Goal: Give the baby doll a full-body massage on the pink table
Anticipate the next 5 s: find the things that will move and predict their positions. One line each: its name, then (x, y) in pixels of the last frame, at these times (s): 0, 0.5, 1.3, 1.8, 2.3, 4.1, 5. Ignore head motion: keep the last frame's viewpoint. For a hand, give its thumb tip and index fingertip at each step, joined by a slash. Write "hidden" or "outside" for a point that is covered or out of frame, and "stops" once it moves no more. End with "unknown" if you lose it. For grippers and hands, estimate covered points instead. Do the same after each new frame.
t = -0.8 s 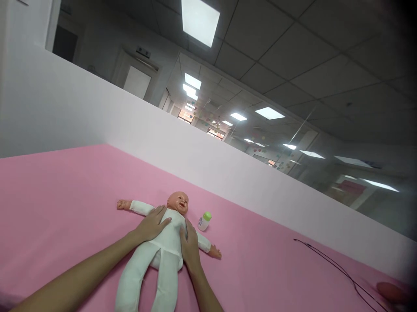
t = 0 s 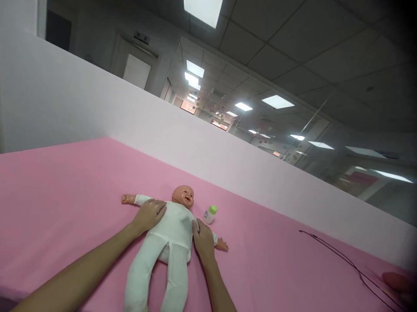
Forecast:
left hand: (165, 207)/(167, 207) (165, 208)/(169, 200) (137, 203)/(130, 200) (159, 196)/(153, 193) (156, 190)/(153, 198) (157, 205)/(156, 205) (159, 200)/(155, 205)
right hand: (196, 221)/(193, 224) (191, 225)/(193, 213) (215, 231)/(221, 242) (202, 225)/(209, 221) (197, 220)/(197, 218) (192, 228)/(190, 225) (192, 233)/(190, 224)

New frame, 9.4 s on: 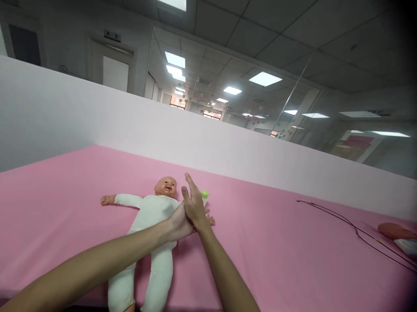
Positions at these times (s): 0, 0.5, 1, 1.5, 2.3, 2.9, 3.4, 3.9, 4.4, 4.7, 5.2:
left hand: (189, 191)/(205, 196) (167, 195)/(185, 190) (170, 224)/(171, 203) (161, 208)/(161, 198) (160, 206)/(157, 195) (167, 214)/(167, 201) (158, 230)/(158, 210) (162, 213)/(154, 200) (168, 207)/(166, 197) (163, 227)/(163, 209) (160, 214)/(156, 200)
right hand: (184, 186)/(183, 180) (159, 202)/(161, 186) (161, 224)/(161, 206) (169, 213)/(174, 202) (166, 210)/(173, 200) (162, 215)/(166, 201) (161, 226)/(169, 212) (170, 214)/(179, 206) (166, 211)/(173, 201) (164, 225)/(174, 212) (171, 214)/(178, 205)

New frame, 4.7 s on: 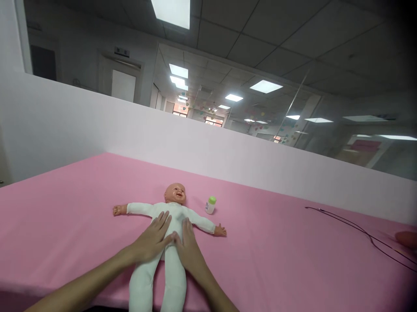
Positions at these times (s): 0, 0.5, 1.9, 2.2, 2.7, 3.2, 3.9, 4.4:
left hand: (176, 232)/(174, 215) (172, 219)/(167, 205) (172, 227)/(165, 210) (176, 233)/(176, 220) (169, 231)/(162, 214) (172, 226)/(169, 211) unknown
right hand: (176, 230)/(184, 218) (182, 219)/(188, 211) (184, 225)/(190, 217) (172, 234)/(172, 216) (177, 227)/(186, 216) (176, 226)/(181, 214) (219, 224)/(222, 229) (216, 210)/(215, 214)

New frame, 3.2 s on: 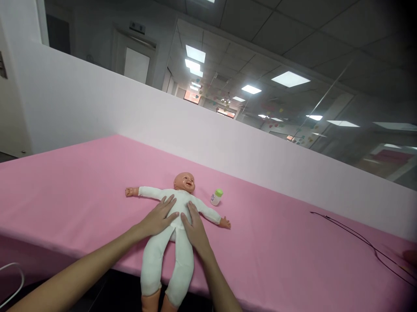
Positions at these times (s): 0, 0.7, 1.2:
right hand: (183, 214)/(187, 203) (223, 217)/(225, 222) (224, 204)/(222, 207)

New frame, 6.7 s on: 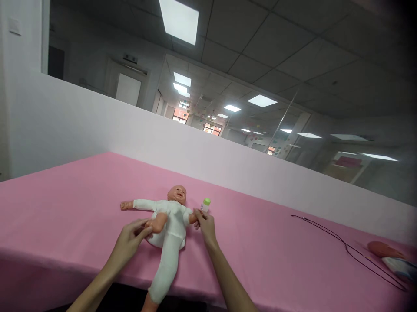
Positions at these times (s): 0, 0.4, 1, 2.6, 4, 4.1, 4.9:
left hand: (155, 226)/(156, 227) (133, 267)/(138, 270) (121, 282)/(128, 275) (138, 205)/(135, 198) (161, 199)/(159, 200) (168, 208)/(167, 204) (165, 205)/(162, 205)
right hand: (195, 209)/(194, 216) (211, 210)/(210, 217) (209, 212)/(210, 218) unknown

